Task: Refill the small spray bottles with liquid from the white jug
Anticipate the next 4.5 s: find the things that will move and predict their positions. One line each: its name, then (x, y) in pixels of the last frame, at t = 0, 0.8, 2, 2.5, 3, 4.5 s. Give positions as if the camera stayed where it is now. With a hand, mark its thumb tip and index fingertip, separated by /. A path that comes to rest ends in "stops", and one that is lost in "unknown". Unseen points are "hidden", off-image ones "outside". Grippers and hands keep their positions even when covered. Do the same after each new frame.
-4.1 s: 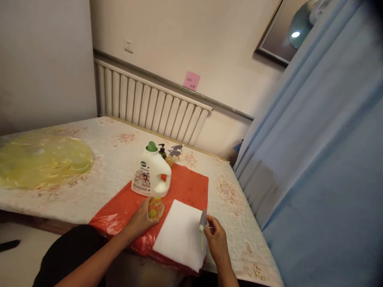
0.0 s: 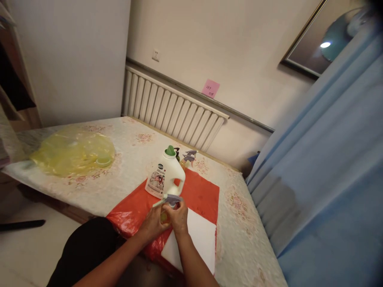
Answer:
left hand: (169, 221)/(168, 204) (161, 209)/(163, 206) (159, 204)/(159, 208) (161, 201)/(164, 194) (172, 198)/(171, 201) (172, 199)/(171, 201)

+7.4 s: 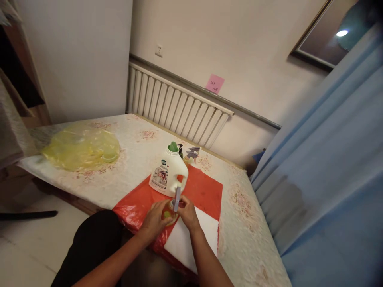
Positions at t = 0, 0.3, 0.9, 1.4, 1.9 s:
left hand: (169, 216)/(171, 202) (168, 216)/(171, 202) (170, 215)/(172, 202) (170, 215)/(170, 205) (157, 215)/(161, 201)
right hand: (172, 205)/(173, 202) (172, 207)/(173, 201) (171, 206)/(174, 202) (173, 206)/(173, 203) (165, 215)/(171, 204)

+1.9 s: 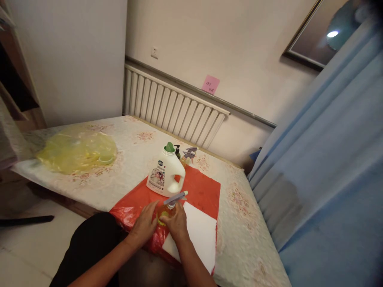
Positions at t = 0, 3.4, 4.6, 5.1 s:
yellow translucent spray bottle: (165, 216) (217, 181) stops
grey trigger spray head: (175, 199) (225, 172) stops
right hand: (163, 216)/(169, 204) (196, 175)/(197, 174) (187, 173)/(189, 169) (181, 160)/(184, 158)

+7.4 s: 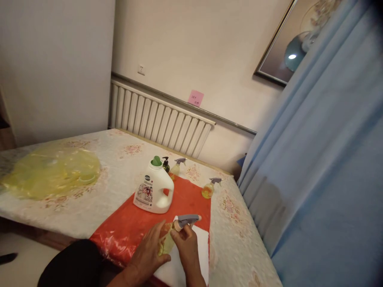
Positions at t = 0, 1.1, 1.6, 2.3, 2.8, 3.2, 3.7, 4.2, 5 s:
yellow translucent spray bottle: (166, 241) (168, 248) (159, 242) (153, 233) (155, 229) (155, 230) (156, 230) (154, 229) (152, 231)
grey trigger spray head: (187, 220) (193, 216) (206, 217) (213, 217) (209, 217) (209, 215) (210, 218) (213, 215) (190, 203)
left hand: (162, 254)/(164, 223) (162, 263)/(165, 233) (155, 254)/(157, 229) (153, 241)/(151, 221) (154, 237)/(153, 217) (154, 239)/(153, 218) (153, 240)/(153, 218) (154, 237)/(151, 218) (150, 241)/(148, 219)
right hand: (172, 231)/(172, 228) (186, 222)/(186, 216) (197, 219)/(198, 216) (205, 217)/(209, 212) (203, 217)/(205, 214) (201, 216)/(202, 213) (202, 218)/(204, 216) (206, 214)/(208, 214) (195, 208)/(192, 207)

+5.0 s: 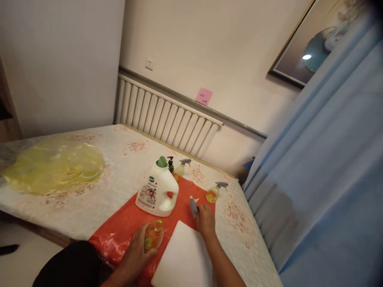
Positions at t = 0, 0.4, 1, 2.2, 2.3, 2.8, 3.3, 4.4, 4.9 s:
yellow translucent spray bottle: (154, 236) (153, 235) (154, 236) (161, 228) (161, 228) (162, 231) (158, 228) (159, 227) (155, 229)
grey trigger spray head: (194, 206) (191, 209) (187, 212) stops
white jug with green spout: (157, 191) (157, 191) (157, 191) (157, 191) (157, 191) (157, 191) (156, 190) (188, 190) (196, 238)
left hand: (151, 247)/(150, 223) (150, 248)/(150, 223) (152, 245)/(152, 220) (151, 242)/(166, 215) (152, 242)/(166, 215) (151, 248)/(166, 219) (151, 244)/(164, 218) (150, 243)/(164, 216) (152, 236)/(167, 218)

